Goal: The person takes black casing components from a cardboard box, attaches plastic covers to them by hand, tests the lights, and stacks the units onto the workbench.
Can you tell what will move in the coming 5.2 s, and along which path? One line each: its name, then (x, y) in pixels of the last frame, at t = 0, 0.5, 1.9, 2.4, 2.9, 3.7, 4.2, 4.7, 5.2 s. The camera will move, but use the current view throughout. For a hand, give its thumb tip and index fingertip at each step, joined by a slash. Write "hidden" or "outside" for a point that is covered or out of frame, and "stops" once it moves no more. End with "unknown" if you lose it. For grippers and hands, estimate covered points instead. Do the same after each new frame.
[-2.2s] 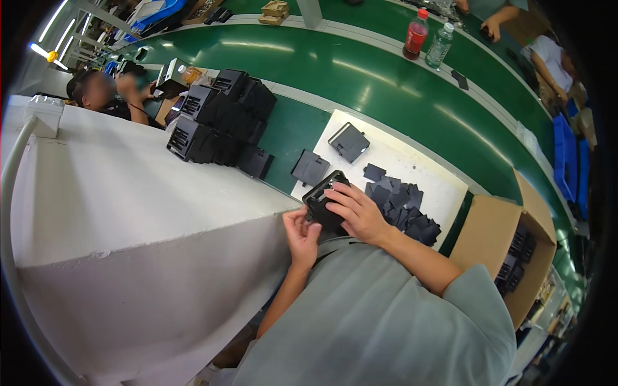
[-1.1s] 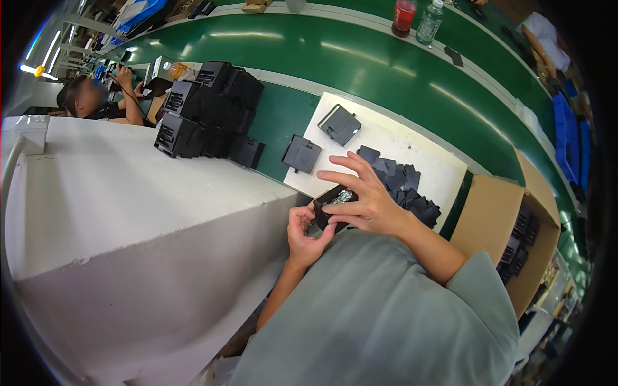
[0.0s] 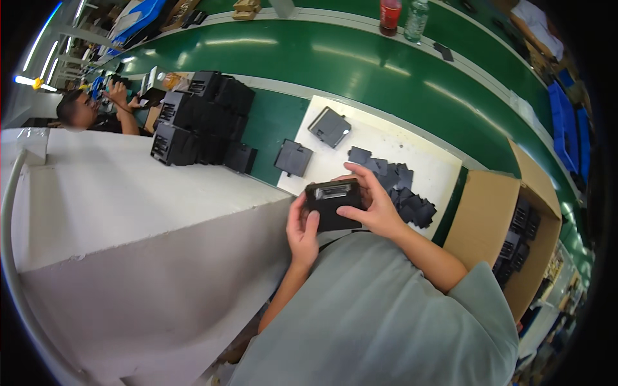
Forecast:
black plastic light casing: (335, 204) (348, 190) (285, 156) stops
black plastic light casing: (240, 157) (240, 157) (240, 157) (239, 158) (267, 154) (340, 176) (335, 172) (368, 136) hidden
left hand: (318, 216)/(303, 194) (353, 231)/(331, 192) (303, 220)/(300, 209) (294, 232)/(294, 225) (282, 209)/(274, 193) (314, 209)/(309, 204) (315, 199)/(314, 199) (313, 224)/(310, 224) (298, 239)/(296, 237)
right hand: (342, 215)/(345, 170) (363, 172)/(356, 161) (280, 151)/(282, 132) (246, 170)/(239, 149) (280, 187)/(281, 142) (337, 220)/(365, 169) (344, 202)/(358, 158) (370, 152)/(377, 121) (228, 83)/(249, 73)

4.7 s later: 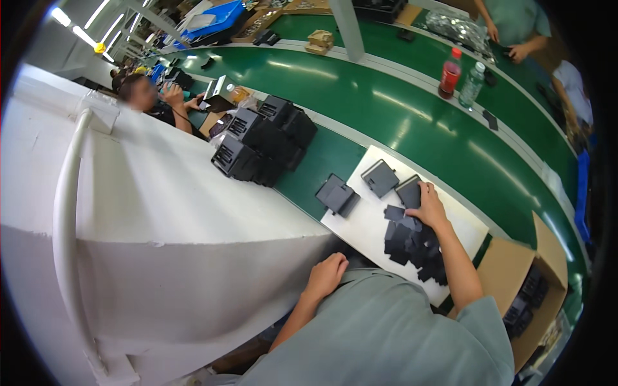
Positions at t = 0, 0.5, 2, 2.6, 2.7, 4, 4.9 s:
black plastic light casing: (275, 109) (275, 109) (288, 114) (391, 257) (394, 262) (480, 330) (486, 325)
black plastic light casing: (291, 119) (291, 119) (301, 128) (395, 240) (399, 242) (436, 272) (429, 271)
left hand: (346, 263)/(343, 262) (328, 273)/(326, 270) (328, 269)/(326, 266) (363, 244)/(380, 228) (370, 247)/(387, 232) (431, 240)/(439, 245) (421, 241)/(430, 241)
right hand: (410, 207)/(421, 179) (297, 115)/(315, 109) (289, 114)/(310, 113) (392, 271)/(400, 235) (394, 274)/(405, 239) (462, 342)/(480, 323) (475, 321)/(495, 322)

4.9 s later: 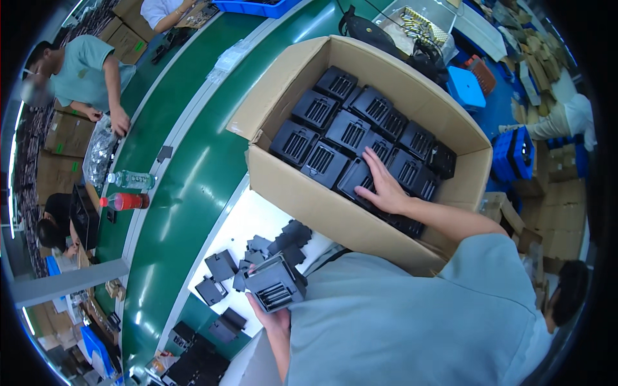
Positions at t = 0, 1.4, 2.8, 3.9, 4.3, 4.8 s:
black plastic light casing: (275, 284) (266, 276) (269, 274) (404, 123) (401, 123) (397, 117)
left hand: (245, 293)/(252, 273) (247, 289)/(244, 271) (266, 277)/(250, 262) (246, 281)/(246, 274) (253, 282)/(256, 275) (257, 280)/(260, 274)
right hand: (358, 191)/(366, 155) (385, 172)/(368, 124) (385, 133)/(384, 112) (407, 118)/(413, 119) (408, 120)/(415, 118) (390, 126)/(410, 108)

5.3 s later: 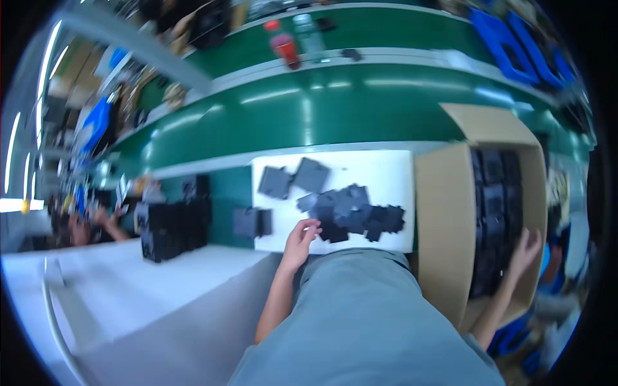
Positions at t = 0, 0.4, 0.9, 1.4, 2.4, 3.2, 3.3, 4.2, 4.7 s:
black plastic light casing: (196, 186) (196, 186) (197, 187) (196, 188) (263, 208) (478, 265) (469, 264) (461, 261) (456, 259)
black plastic light casing: (200, 200) (200, 200) (200, 200) (195, 199) (260, 221) (367, 228) (367, 221) (505, 264) (486, 257)
left hand: (315, 226)/(318, 222) (292, 254)/(295, 250) (291, 295)/(292, 288) (289, 298)/(291, 292) (253, 252)/(259, 239) (332, 216)/(339, 203) (335, 210)/(339, 201) (419, 258)/(432, 231) (351, 215)/(355, 209)
right hand: (526, 232)/(536, 231) (321, 207)/(319, 186) (197, 184)/(215, 164) (187, 188)/(210, 172) (269, 222)/(268, 184) (478, 271)/(491, 268) (465, 267)/(477, 265) (490, 268)/(508, 260) (484, 256)/(491, 253)

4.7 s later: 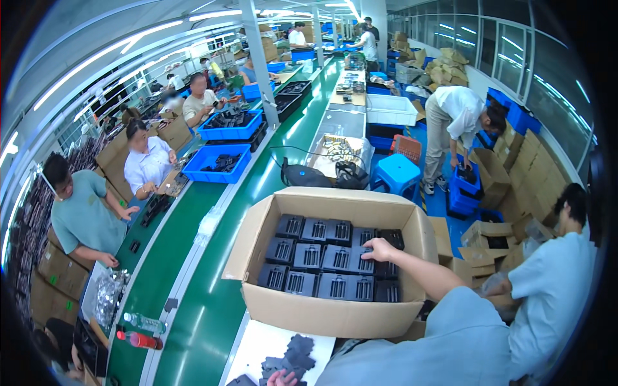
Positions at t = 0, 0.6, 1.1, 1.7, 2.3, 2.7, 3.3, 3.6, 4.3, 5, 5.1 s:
black plastic light casing: hidden hidden hidden hidden hidden outside outside (309, 385) (377, 229) (366, 234) (366, 234)
black plastic light casing: hidden hidden hidden hidden hidden outside outside outside (313, 376) (305, 368) (312, 353)
left hand: (279, 379)/(278, 373) outside outside outside outside outside outside outside/(280, 385) outside/(291, 373) (277, 385)/(281, 362) (287, 367)/(281, 345)
right hand: (363, 260)/(364, 250) (332, 244)/(328, 231) outside unknown

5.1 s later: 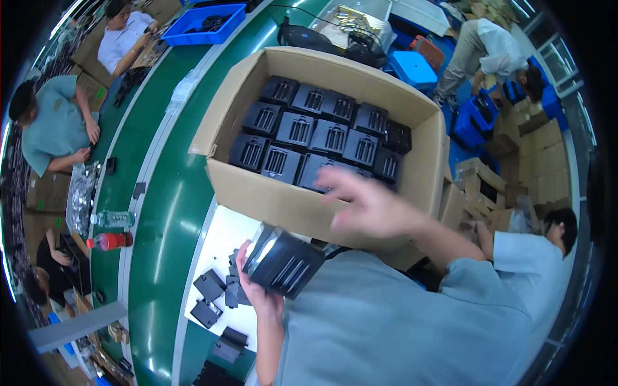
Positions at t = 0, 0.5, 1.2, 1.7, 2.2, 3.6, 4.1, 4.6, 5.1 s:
black plastic light casing: (284, 262) (310, 194) (350, 169) (397, 170) (389, 167) hidden hidden hidden hidden
black plastic light casing: (387, 165) (400, 167) (368, 174) (400, 159) (392, 156) hidden hidden hidden hidden
pair of black plastic light casings: hidden hidden hidden hidden hidden (218, 383) (205, 371) (220, 353) (275, 317)
left hand: (252, 278)/(249, 243) (280, 204)/(276, 187) (344, 200)/(325, 172) (255, 269)/(259, 261) (254, 287)/(259, 280) (296, 349)/(295, 342) (291, 348)/(291, 341) (269, 350)/(268, 339) (262, 323)/(254, 306)
right hand: (338, 212)/(329, 174) (397, 173)/(396, 148) (370, 172)/(361, 147) (402, 160)/(400, 142) (393, 148)/(396, 134) outside/(206, 367) (202, 379)/(199, 358) (219, 357)/(207, 343) (270, 324)/(246, 302)

